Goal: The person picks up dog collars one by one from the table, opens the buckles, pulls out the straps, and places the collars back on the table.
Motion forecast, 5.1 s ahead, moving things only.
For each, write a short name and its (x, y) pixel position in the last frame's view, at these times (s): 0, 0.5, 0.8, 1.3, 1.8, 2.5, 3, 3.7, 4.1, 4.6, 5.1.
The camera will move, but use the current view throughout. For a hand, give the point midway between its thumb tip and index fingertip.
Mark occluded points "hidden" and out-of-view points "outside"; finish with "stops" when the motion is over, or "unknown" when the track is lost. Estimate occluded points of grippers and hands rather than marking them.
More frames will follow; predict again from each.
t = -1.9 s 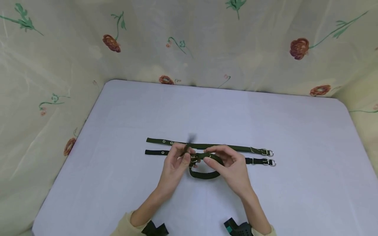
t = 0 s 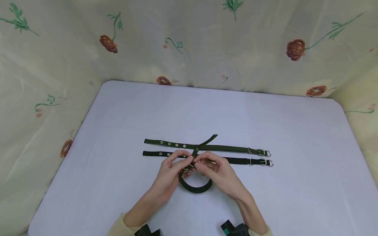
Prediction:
green dog collar: (196, 189) (198, 188) (202, 181) (199, 184) (204, 183) (204, 184) (203, 179) (206, 155) (209, 142) (208, 134) (209, 135)
left hand: (198, 154) (198, 152) (200, 154) (202, 155) (199, 153) (195, 151) (183, 146) (160, 140) (160, 133) (163, 125) (166, 126)
right hand: (202, 160) (204, 156) (211, 150) (211, 151) (219, 146) (224, 143) (237, 138) (263, 133) (272, 135) (265, 129) (260, 130)

